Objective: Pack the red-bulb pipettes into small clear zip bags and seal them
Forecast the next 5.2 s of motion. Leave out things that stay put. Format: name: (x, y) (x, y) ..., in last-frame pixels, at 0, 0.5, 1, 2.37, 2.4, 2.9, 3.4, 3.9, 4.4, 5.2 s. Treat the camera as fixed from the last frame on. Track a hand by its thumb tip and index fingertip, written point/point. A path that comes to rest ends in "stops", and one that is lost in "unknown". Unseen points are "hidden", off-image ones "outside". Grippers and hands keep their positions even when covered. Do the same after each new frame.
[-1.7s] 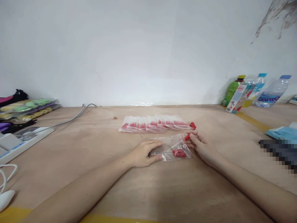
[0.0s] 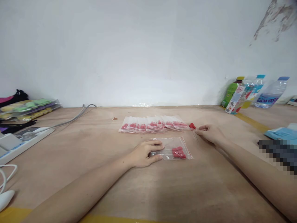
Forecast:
red-bulb pipette: (202, 127) (206, 124) (198, 136) (187, 138) (185, 139) (173, 147) (169, 145) (169, 145) (169, 147) hidden
red-bulb pipette: (194, 131) (194, 131) (194, 131) (194, 131) (194, 131) (194, 131) (194, 131) (207, 136) (200, 134) (178, 142)

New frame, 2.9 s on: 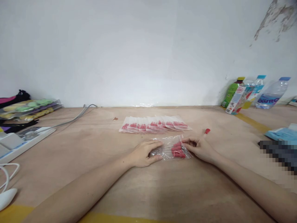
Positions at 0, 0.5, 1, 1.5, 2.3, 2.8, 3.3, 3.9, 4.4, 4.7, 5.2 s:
clear zip bag of red-bulb pipettes: (171, 148) (171, 148) (171, 148) (170, 149) (170, 149) (170, 150) (171, 151) (168, 150) (168, 150) (168, 150) (167, 143)
pile of filled zip bags: (138, 125) (138, 125) (138, 125) (138, 125) (138, 125) (138, 125) (138, 125) (137, 124) (136, 124) (124, 125) (124, 126)
pile of filled zip bags: (172, 123) (172, 123) (172, 123) (172, 123) (172, 123) (172, 123) (172, 123) (171, 123) (179, 123) (188, 125) (189, 125)
red-bulb pipette: (206, 133) (206, 133) (207, 136) (200, 134) (178, 142) (170, 146) (168, 144) (167, 143) (167, 143) (167, 143) hidden
right hand: (182, 144)/(180, 144) (187, 138)/(184, 139) (203, 137)/(205, 133) (201, 130)/(206, 126) (181, 142)/(184, 142) (178, 145)/(176, 145) (178, 143)/(175, 140) (172, 132)/(171, 124) (173, 126)/(169, 126) (187, 132)/(178, 126) (179, 147)/(173, 144)

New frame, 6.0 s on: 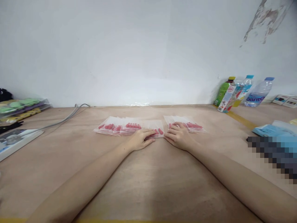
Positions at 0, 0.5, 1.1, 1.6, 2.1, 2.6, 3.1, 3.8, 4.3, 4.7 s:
clear zip bag of red-bulb pipettes: (154, 129) (155, 128) (155, 128) (156, 127) (155, 127) (155, 128) (146, 125) stops
clear zip bag of red-bulb pipettes: hidden hidden hidden hidden hidden (172, 123) (171, 123) (163, 125) stops
left hand: (154, 139)/(157, 133) (149, 136)/(150, 135) (150, 135)/(148, 136) (151, 134)/(150, 136) (149, 134)/(148, 136) (154, 138)/(155, 127) (149, 136)/(154, 129) (157, 131)/(158, 132) (156, 132)/(155, 134) (156, 132)/(155, 134)
right hand: (166, 135)/(166, 136) (167, 132)/(168, 135) (162, 133)/(162, 135) (154, 132)/(156, 135) (165, 130)/(167, 133) (173, 132)/(172, 127) (172, 128)/(169, 130) (172, 129)/(173, 132) (174, 129)/(175, 133) (169, 131)/(171, 134)

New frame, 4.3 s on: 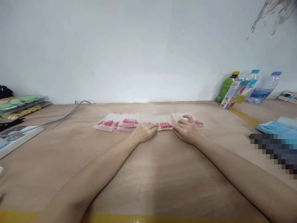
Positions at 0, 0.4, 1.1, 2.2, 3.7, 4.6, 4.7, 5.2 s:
clear zip bag of red-bulb pipettes: (163, 123) (162, 123) (161, 122) (161, 123) (160, 121) (154, 118) (148, 115) (143, 120)
left hand: (157, 129)/(156, 131) (157, 129)/(155, 130) (158, 129)/(156, 131) (157, 128)/(157, 129) (151, 122)/(154, 123) (152, 118)/(157, 116) (149, 116)/(153, 113) (147, 129)/(152, 124)
right hand: (175, 126)/(176, 129) (170, 128)/(171, 130) (160, 127)/(162, 131) (169, 127)/(170, 130) (170, 126)/(168, 127) (179, 124)/(178, 127) (179, 122)/(177, 124) (166, 130)/(167, 116)

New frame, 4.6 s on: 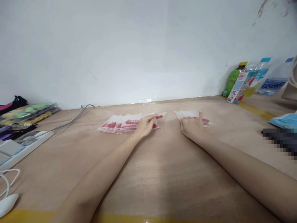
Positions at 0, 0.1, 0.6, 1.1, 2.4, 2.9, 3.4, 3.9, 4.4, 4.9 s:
clear zip bag of red-bulb pipettes: (156, 117) (150, 115) (146, 120) stops
clear zip bag of red-bulb pipettes: hidden hidden (175, 120) (168, 122) (164, 121) stops
pile of filled zip bags: (193, 118) (193, 118) (187, 120) hidden hidden hidden hidden hidden hidden hidden
left hand: (154, 118)/(160, 116) (151, 115)/(156, 112) (150, 129)/(155, 123) (164, 128)/(165, 127) (158, 127)/(157, 128) (157, 128)/(156, 130) (168, 127)/(167, 128) (168, 127)/(166, 128) (167, 128)/(168, 128) (163, 127)/(163, 128)
right hand: (183, 122)/(182, 125) (183, 120)/(181, 123) (170, 129)/(170, 115) (175, 127)/(168, 125) (178, 124)/(179, 129) (176, 126)/(178, 129) (171, 127)/(172, 129) (171, 126)/(171, 128) (170, 127)/(169, 128) (173, 126)/(173, 128)

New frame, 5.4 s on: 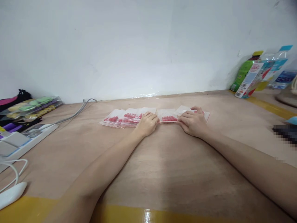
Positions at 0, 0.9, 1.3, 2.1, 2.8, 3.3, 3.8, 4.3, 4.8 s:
clear zip bag of red-bulb pipettes: (168, 116) (155, 115) (154, 113) (151, 114) stops
clear zip bag of red-bulb pipettes: (194, 113) (178, 118) (170, 116) (166, 115) (166, 115) (166, 114) (166, 115) (169, 115) (170, 116)
left hand: (160, 120)/(157, 123) (158, 126)/(152, 122) (164, 128)/(164, 119) (160, 122)/(160, 123) (158, 121)/(157, 123) (170, 122)/(168, 122) (167, 120)/(166, 122) (163, 121)/(159, 122) (138, 132)/(141, 111)
right hand: (179, 120)/(180, 122) (182, 129)/(175, 119) (169, 125)/(164, 118) (175, 119)/(173, 120) (177, 120)/(178, 124) (171, 120)/(171, 122) (173, 120)/(174, 122) (178, 119)/(181, 122) (167, 130)/(163, 120)

